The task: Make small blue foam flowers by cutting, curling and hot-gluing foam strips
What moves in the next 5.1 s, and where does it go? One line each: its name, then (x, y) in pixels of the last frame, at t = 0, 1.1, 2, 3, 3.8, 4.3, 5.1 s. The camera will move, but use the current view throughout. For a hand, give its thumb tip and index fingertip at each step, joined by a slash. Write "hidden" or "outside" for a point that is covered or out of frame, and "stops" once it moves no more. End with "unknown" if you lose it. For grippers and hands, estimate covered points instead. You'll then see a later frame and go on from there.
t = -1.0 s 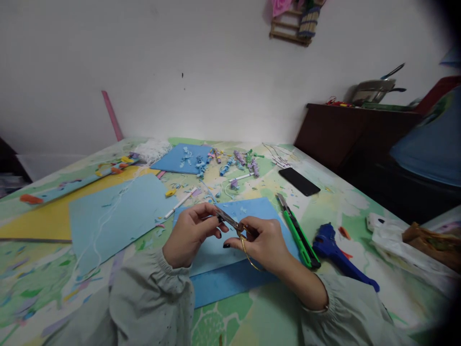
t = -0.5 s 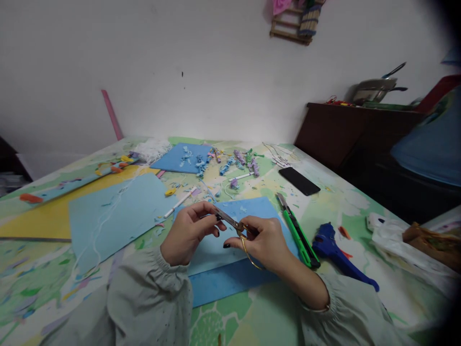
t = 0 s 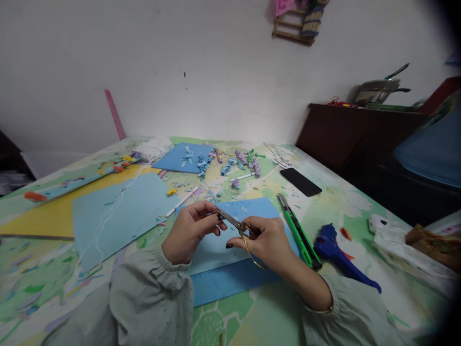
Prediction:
gold-handled scissors: (243, 229) (246, 223) (242, 229) (242, 229) (243, 230) (248, 224) (246, 219)
small blue foam piece: (220, 214) (211, 200) (219, 215) (220, 216) (220, 217) (223, 218) (234, 229)
left hand: (225, 216)/(222, 215) (211, 200)/(209, 203) (225, 219)/(215, 199) (225, 219)/(219, 201) (223, 219)/(217, 200) (228, 221)/(221, 202) (237, 233)/(233, 224)
right hand: (228, 244)/(241, 236) (231, 231)/(244, 232) (228, 242)/(244, 238) (228, 245)/(245, 238) (229, 244)/(245, 238) (235, 232)/(249, 233) (242, 232)/(240, 231)

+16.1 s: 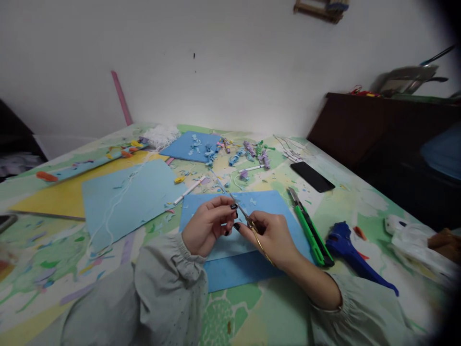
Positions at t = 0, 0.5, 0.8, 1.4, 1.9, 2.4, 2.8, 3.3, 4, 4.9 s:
gold-handled scissors: (250, 222) (248, 222) (248, 223) (249, 222) (250, 222) (249, 222) (249, 222) (252, 220) (257, 210) (258, 211)
small blue foam piece: (236, 206) (237, 206) (236, 205) (237, 207) (237, 207) (237, 208) (237, 208) (233, 207) (243, 214) (245, 217)
left hand: (237, 209)/(234, 205) (238, 208)/(234, 206) (238, 208)/(233, 205) (239, 209)/(234, 207) (237, 209)/(232, 206) (237, 211)/(233, 207) (236, 211)/(232, 207) (233, 210)/(232, 207) (245, 215)/(244, 216) (247, 220)/(244, 221)
right hand: (238, 225)/(255, 236) (239, 224)/(253, 238) (240, 224)/(253, 238) (241, 225)/(255, 238) (242, 225)/(255, 237) (241, 225)/(255, 237) (241, 225)/(254, 237) (242, 222)/(256, 234) (244, 217)/(250, 221) (247, 215)/(250, 223)

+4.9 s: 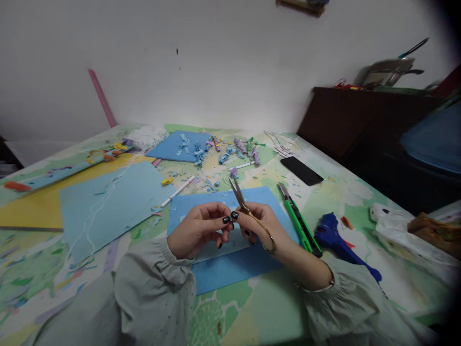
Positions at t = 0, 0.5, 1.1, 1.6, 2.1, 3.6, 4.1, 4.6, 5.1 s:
right hand: (232, 213)/(237, 221) (232, 215)/(236, 222) (235, 213)/(238, 223) (235, 215)/(236, 226) (236, 215)/(235, 230) (235, 215)/(237, 230) (235, 214)/(236, 228) (233, 215)/(236, 230) (229, 218)/(234, 222)

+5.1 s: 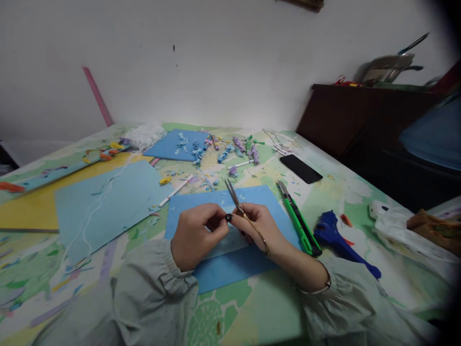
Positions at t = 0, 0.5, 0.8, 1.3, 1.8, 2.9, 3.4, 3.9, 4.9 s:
gold-handled scissors: (240, 210) (241, 210) (243, 209) (244, 207) (246, 205) (243, 209) (248, 204) (252, 199) (246, 204)
small blue foam piece: (228, 217) (229, 218) (230, 217) (231, 219) (230, 215) (225, 212) (222, 217) (219, 210) (233, 212)
left hand: (225, 221)/(227, 223) (225, 221)/(227, 223) (229, 216)/(228, 217) (234, 220)/(232, 220) (228, 216)/(228, 217) (228, 213)/(226, 216) (222, 220)/(223, 223) (217, 213)/(219, 212) (232, 213)/(229, 213)
right hand: (228, 217)/(233, 222) (234, 220)/(235, 221) (234, 216)/(236, 219) (238, 217)/(237, 220) (237, 214)/(237, 216) (238, 220)/(237, 219) (241, 212)/(241, 215) (246, 206)/(243, 206) (238, 215)/(237, 214)

